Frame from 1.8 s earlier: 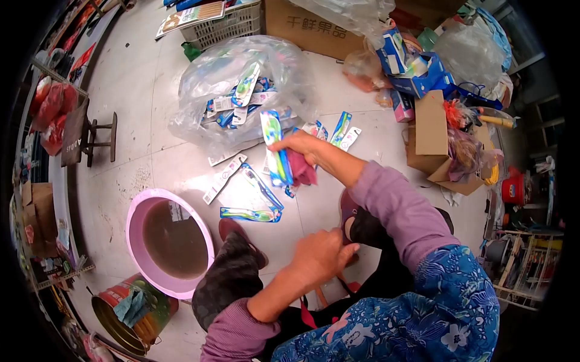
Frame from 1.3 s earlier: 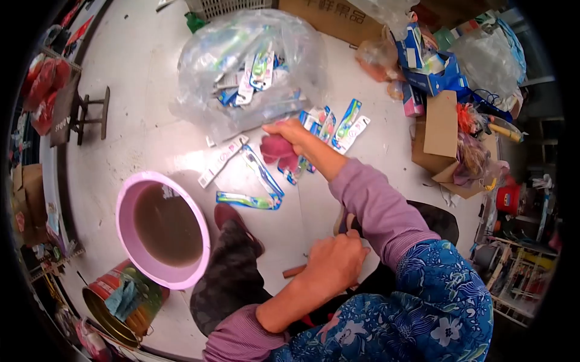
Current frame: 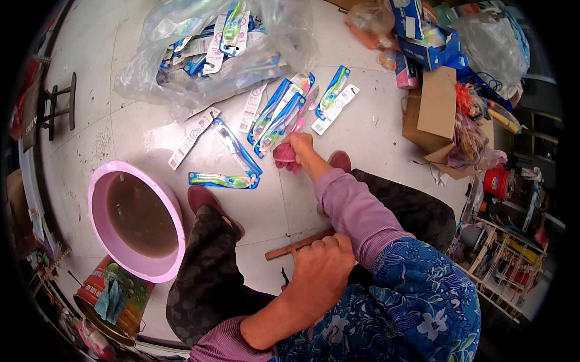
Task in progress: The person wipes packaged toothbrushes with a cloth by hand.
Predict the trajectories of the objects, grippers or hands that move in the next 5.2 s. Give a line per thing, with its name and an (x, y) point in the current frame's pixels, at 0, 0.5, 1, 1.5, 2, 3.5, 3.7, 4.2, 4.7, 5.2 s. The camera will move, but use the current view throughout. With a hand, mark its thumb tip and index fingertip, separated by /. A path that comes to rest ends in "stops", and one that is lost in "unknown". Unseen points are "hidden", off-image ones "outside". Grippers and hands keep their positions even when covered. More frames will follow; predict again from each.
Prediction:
pink cloth: (285, 157) (278, 152) (284, 150) (329, 148) (388, 218) (393, 137) (398, 114) (445, 114) (404, 155) (390, 161)
pink toothbrush pack: (306, 107) (306, 107) (300, 115) (314, 112) (372, 154) (377, 176) (377, 182) (408, 167) (339, 91) (278, 104)
left hand: (353, 261)/(336, 252) (337, 260)/(334, 251) (328, 257)/(329, 249) (340, 220)/(327, 207) (366, 202)/(345, 164) (372, 222)/(385, 190) (381, 223)/(392, 192) (378, 239)/(391, 188) (341, 174)/(354, 117) (317, 155)/(327, 130)
right hand: (281, 139)/(288, 139) (274, 128)/(294, 131) (280, 130)/(293, 131) (310, 129)/(309, 121) (379, 186)/(358, 164) (404, 142)/(407, 131) (409, 129)/(409, 116) (472, 84)/(451, 79) (435, 107)/(419, 105) (421, 150)/(410, 124)

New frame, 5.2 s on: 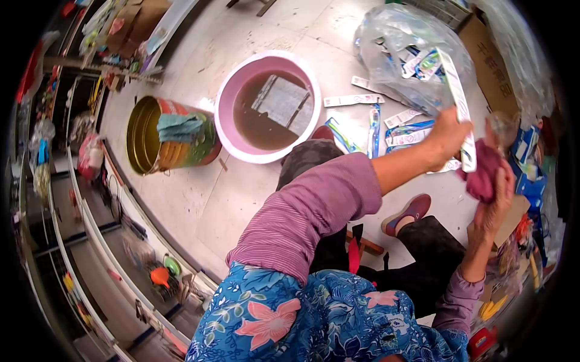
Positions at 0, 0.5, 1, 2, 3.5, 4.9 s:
pink cloth: (484, 172) (494, 146) (505, 138) (506, 169) (421, 175) (467, 285)
pink toothbrush pack: (459, 109) (468, 192) (464, 198) (477, 138) (454, 109) (429, 180)
green toothbrush pack: (446, 167) (446, 167) (446, 167) (446, 167) (446, 167) (489, 274)
left hand: (472, 127)/(477, 123) (458, 207)/(461, 203) (467, 210)/(471, 203) (471, 163)/(473, 154) (458, 121)/(454, 114) (394, 223)/(402, 209)
right hand: (500, 171)/(499, 159) (507, 143)/(508, 135) (507, 157)/(510, 151) (519, 167)/(518, 167) (432, 167)/(432, 170) (429, 307)/(442, 304)

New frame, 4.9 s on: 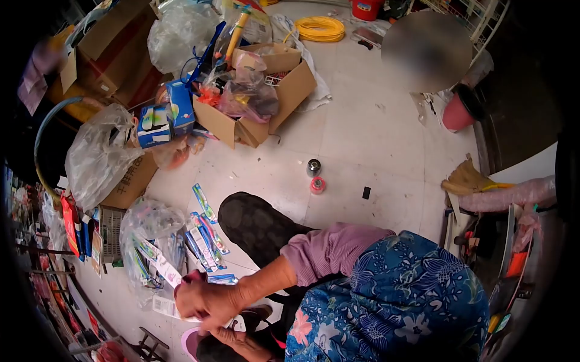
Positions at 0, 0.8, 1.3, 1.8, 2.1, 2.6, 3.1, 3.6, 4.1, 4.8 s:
pink cloth: (190, 282) (195, 269) (199, 261) (224, 317) (243, 324) (222, 302) (225, 299) (227, 295) (229, 292) (227, 284)
pink toothbrush pack: (178, 310) (192, 319) (165, 332) (175, 327) (176, 332) (173, 342) (193, 316) (200, 316) (187, 315) (197, 298)
green toothbrush pack: (169, 272) (197, 298) (187, 307) (177, 305) (173, 309) (177, 325) (206, 310) (217, 302) (200, 294) (194, 288)
left hand: (216, 315)/(210, 305) (230, 322)/(218, 307) (198, 349)/(195, 340) (191, 315)/(194, 307) (195, 319)/(194, 312) (201, 334)/(198, 325) (236, 315)/(225, 305) (242, 320)/(224, 305) (226, 309)/(228, 310) (231, 303)/(208, 302)
right hand: (203, 330)/(199, 318) (162, 236)/(160, 234) (177, 275)/(183, 271) (194, 308)/(193, 310) (212, 325)/(211, 322) (195, 293)/(194, 292) (170, 282)/(169, 280) (173, 258)/(170, 254) (197, 301)/(195, 300) (198, 291)/(201, 281)

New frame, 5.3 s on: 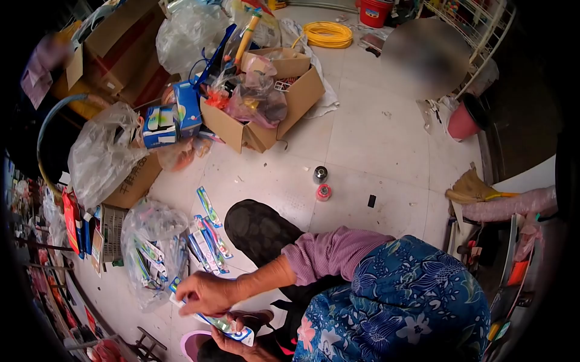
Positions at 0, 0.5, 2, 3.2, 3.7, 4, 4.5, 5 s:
pink cloth: (209, 287) (183, 277) (168, 263) (132, 251) (155, 276) (144, 279) (151, 291) (145, 239)
pink toothbrush pack: (213, 324) (213, 309) (141, 274) (166, 288) (146, 274) (147, 272) (150, 271) (156, 259)
green toothbrush pack: (211, 315) (221, 305) (153, 273) (140, 257) (159, 286) (156, 284) (168, 273) (179, 271)
left hand: (214, 325)/(217, 313) (244, 321)/(243, 308) (153, 287)/(173, 283) (158, 288)/(169, 279) (171, 290)/(170, 281) (171, 291)/(167, 283) (180, 292)/(177, 281) (188, 290)/(187, 279)
right hand: (189, 317)/(190, 305) (168, 256)/(171, 254) (147, 263)/(155, 262) (142, 256)/(133, 252) (169, 281)/(158, 281) (148, 272)/(139, 273) (156, 292)/(155, 290) (164, 285)/(167, 282)

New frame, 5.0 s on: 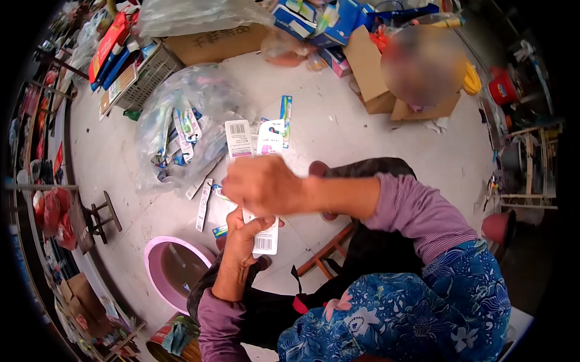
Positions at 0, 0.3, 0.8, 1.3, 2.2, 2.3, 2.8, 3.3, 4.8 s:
pink cloth: (252, 115) (273, 79) (266, 97) (269, 93) (283, 193) (285, 198) (280, 193) (283, 205) (285, 189)
pink toothbrush pack: (239, 149) (283, 145) (288, 143) (273, 144) (197, 177) (202, 171) (290, 146) (304, 200) (239, 194)
green toothbrush pack: (267, 186) (309, 178) (310, 177) (297, 175) (215, 176) (216, 172) (290, 143) (295, 192) (241, 186)
left hand: (269, 220)/(269, 200) (269, 225)/(263, 197) (264, 216)/(255, 191) (256, 215)/(250, 195) (271, 203)/(232, 168) (264, 201)/(225, 170) (259, 200)/(221, 174) (248, 212)/(235, 195) (139, 201)/(140, 191)
right hand: (235, 195)/(244, 192) (273, 75)/(278, 79) (268, 87)/(275, 91) (277, 81)/(267, 76) (241, 174)/(261, 176) (238, 183)/(261, 181) (239, 172)/(259, 170) (241, 206)/(249, 190) (251, 178)/(262, 176)

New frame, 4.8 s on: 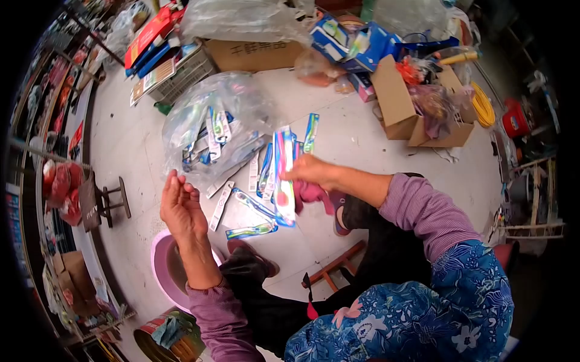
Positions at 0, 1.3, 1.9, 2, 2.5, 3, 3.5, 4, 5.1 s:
pink cloth: (311, 193) (297, 225) (199, 203) (161, 208) (217, 206) (199, 194) (230, 197) (211, 194) (220, 195)
pink toothbrush pack: (285, 176) hidden (183, 147) (183, 147) (183, 147) hidden hidden hidden hidden
green toothbrush pack: (290, 167) hidden hidden (171, 145) (171, 145) hidden hidden hidden hidden
large clear plastic bag: (219, 127) (219, 127) (210, 134) (209, 137) (203, 144) (186, 150) stops
white-backed toothbrush pack: (221, 205) (221, 205) (221, 205) (221, 205) (221, 205) (221, 205) (221, 205) (204, 205) (204, 176)
left hand: (171, 179)/(173, 170) (154, 205)/(157, 194) (151, 206)/(155, 194) (152, 206)/(155, 194) (150, 209)/(154, 197) (199, 193)/(207, 191) (235, 205)/(241, 202) (214, 204)/(215, 197) (225, 202)/(230, 200)
right hand: (281, 179)/(291, 179) (284, 225)/(286, 219) (184, 190)/(185, 191) (155, 200)/(160, 203) (201, 189)/(203, 186) (196, 134)/(191, 149) (240, 196)/(236, 192) (216, 205)/(211, 200) (250, 229)/(238, 220)

